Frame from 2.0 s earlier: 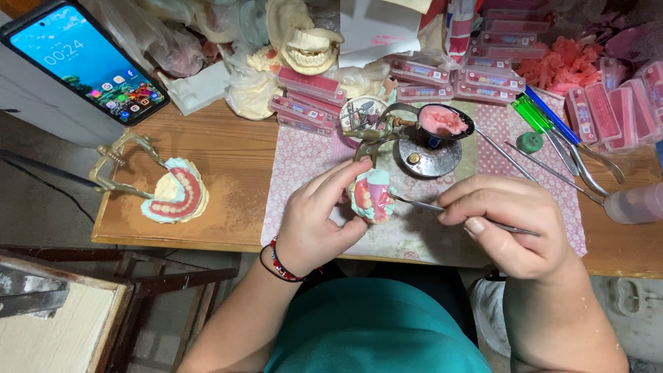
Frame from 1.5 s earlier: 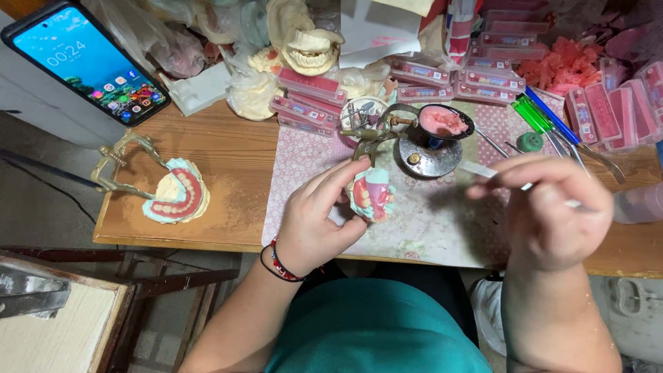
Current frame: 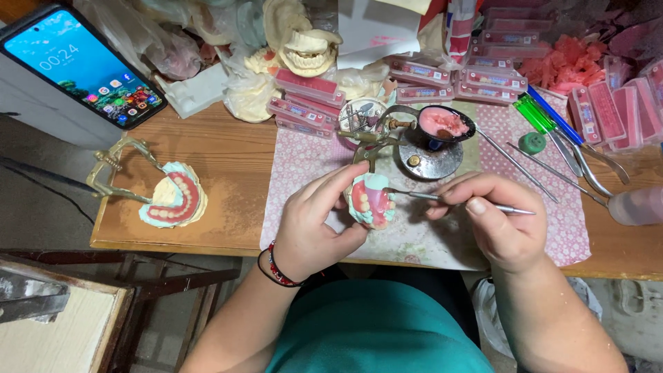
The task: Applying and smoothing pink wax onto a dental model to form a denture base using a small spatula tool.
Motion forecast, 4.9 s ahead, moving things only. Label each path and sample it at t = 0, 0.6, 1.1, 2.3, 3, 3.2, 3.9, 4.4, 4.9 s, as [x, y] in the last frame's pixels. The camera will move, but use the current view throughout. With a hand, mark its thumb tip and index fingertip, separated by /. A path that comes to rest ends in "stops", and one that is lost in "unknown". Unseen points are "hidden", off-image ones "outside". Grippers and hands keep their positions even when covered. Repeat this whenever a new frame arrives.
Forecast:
thin metal wax spatula: [459, 201] [453, 210] [449, 216] [457, 230] [517, 156] [513, 156] [458, 200] [449, 213] [453, 210]
left hand: [358, 225]/[364, 168] [363, 225]/[363, 171] [360, 221]/[360, 171] [376, 223]/[359, 171] [374, 223]/[357, 172] [372, 221]/[355, 173] [369, 226]/[359, 175] stops
right hand: [471, 204]/[453, 198] [466, 215]/[444, 209] [461, 223]/[438, 216] [469, 238]/[445, 231] [536, 152]/[518, 149] [531, 154]/[515, 150] [480, 202]/[457, 200] [459, 219]/[439, 217] [466, 217]/[446, 215]

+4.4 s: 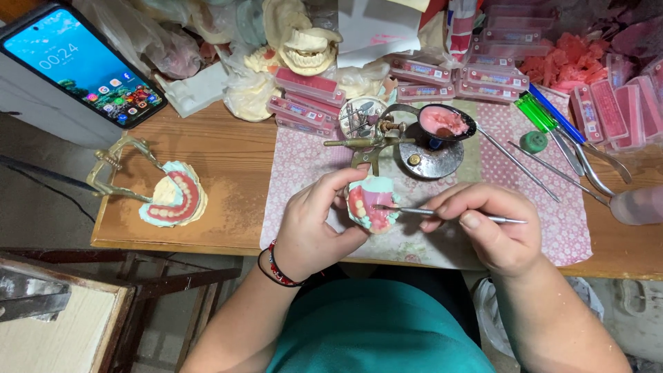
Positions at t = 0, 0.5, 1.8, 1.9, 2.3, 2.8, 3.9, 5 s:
thin metal wax spatula: [450, 213] [454, 210] [513, 155] [513, 156] [460, 208] [455, 223] [508, 154] [454, 215]
right hand: [460, 220]/[440, 217] [466, 217]/[447, 215] [531, 152]/[517, 149] [531, 153]/[516, 148] [484, 215]/[461, 209] [462, 231]/[441, 227] [528, 145]/[509, 148] [466, 220]/[446, 214]

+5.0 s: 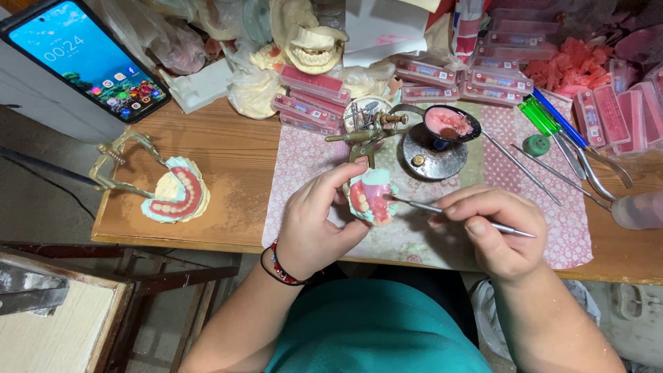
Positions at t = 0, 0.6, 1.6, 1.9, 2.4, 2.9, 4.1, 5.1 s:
dental model with pink wax palate on brass articulator: [371, 192] [371, 193] [371, 193] [371, 193] [368, 194] [362, 192] [357, 198] [364, 198]
thin metal wax spatula: [460, 216] [452, 210] [460, 220] [463, 223] [452, 236] [449, 243] [513, 158] [429, 226]
left hand: [362, 218]/[362, 169] [363, 215]/[363, 168] [363, 221]/[360, 170] [360, 222]/[361, 171] [379, 221]/[357, 174] [366, 212]/[351, 174] [376, 223]/[356, 172] [395, 222]/[365, 167]
right hand: [472, 221]/[452, 214] [460, 221]/[443, 209] [470, 229]/[450, 218] [473, 234]/[451, 224] [465, 251]/[442, 235] [457, 264]/[432, 245] [543, 151]/[519, 152] [441, 238]/[424, 224]

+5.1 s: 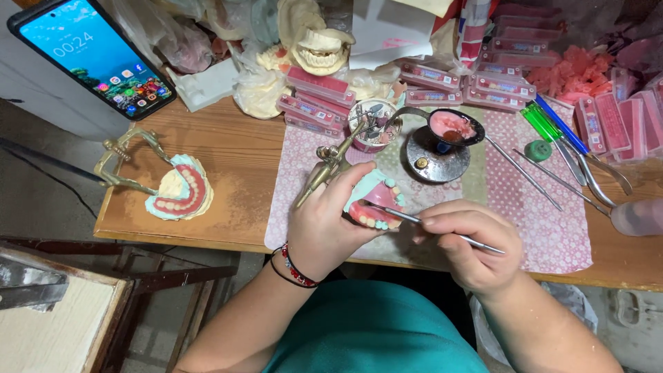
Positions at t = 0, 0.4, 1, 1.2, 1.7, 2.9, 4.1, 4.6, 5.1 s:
thin metal wax spatula: [433, 227] [436, 223] [442, 224] [513, 170] [519, 164] [443, 220] [518, 159] [484, 203] [442, 232]
left hand: [399, 222]/[371, 167] [393, 219]/[370, 168] [392, 220]/[371, 168] [380, 215]/[369, 168] [390, 220]/[368, 164] [377, 218]/[372, 166] [378, 219]/[372, 165] [373, 216]/[372, 166] [391, 212]/[372, 168]
right hand: [445, 239]/[429, 225] [450, 235]/[434, 223] [457, 236]/[439, 226] [530, 173]/[515, 167] [537, 158]/[519, 156] [456, 232]/[438, 220] [543, 155]/[522, 153] [508, 211]/[487, 203] [457, 242]/[437, 233]

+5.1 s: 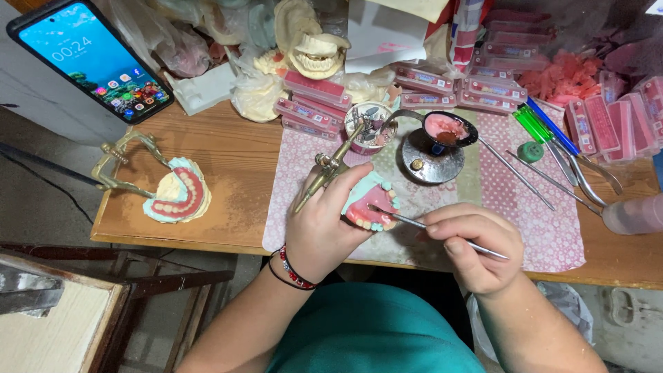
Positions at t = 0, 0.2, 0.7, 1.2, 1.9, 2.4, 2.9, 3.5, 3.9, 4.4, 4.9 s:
thin metal wax spatula: [438, 232] [442, 229] [441, 242] [511, 166] [453, 226] [447, 232] [429, 250] [480, 220] [507, 165] [477, 215] [456, 232]
left hand: [387, 213]/[369, 170] [377, 209]/[368, 170] [395, 218]/[369, 168] [378, 217]/[367, 168] [384, 204]/[366, 168] [368, 209]/[366, 167] [383, 212]/[364, 168] [362, 212]/[363, 164] [364, 218]/[353, 169] [354, 214]/[354, 167] [371, 205]/[359, 172]
right hand: [453, 241]/[433, 233] [457, 239]/[438, 231] [452, 254]/[435, 243] [531, 162]/[516, 161] [473, 239]/[451, 227] [461, 245]/[441, 236] [444, 270]/[421, 251] [501, 243]/[476, 233] [531, 161]/[511, 158] [502, 224]/[479, 217] [465, 247]/[442, 232]

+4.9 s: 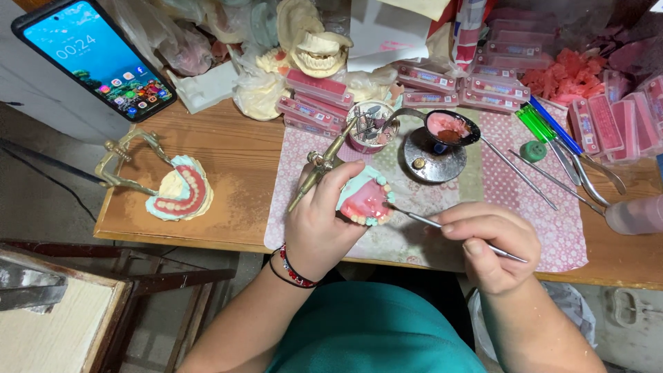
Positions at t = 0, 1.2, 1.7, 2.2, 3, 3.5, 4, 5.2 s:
thin metal wax spatula: [457, 232] [458, 240] [442, 241] [468, 227] [482, 212] [441, 241] [445, 237] [437, 237]
left hand: [372, 205]/[360, 172] [371, 208]/[359, 171] [375, 207]/[359, 171] [376, 212]/[358, 165] [360, 213]/[360, 166] [372, 206]/[360, 166] [369, 206]/[359, 165] [370, 211]/[359, 166]
right hand: [466, 246]/[443, 232] [472, 256]/[448, 242] [456, 260]/[430, 243] [498, 242]/[472, 233] [508, 223]/[484, 214] [456, 257]/[432, 242] [460, 256]/[436, 240] [449, 258]/[426, 239]

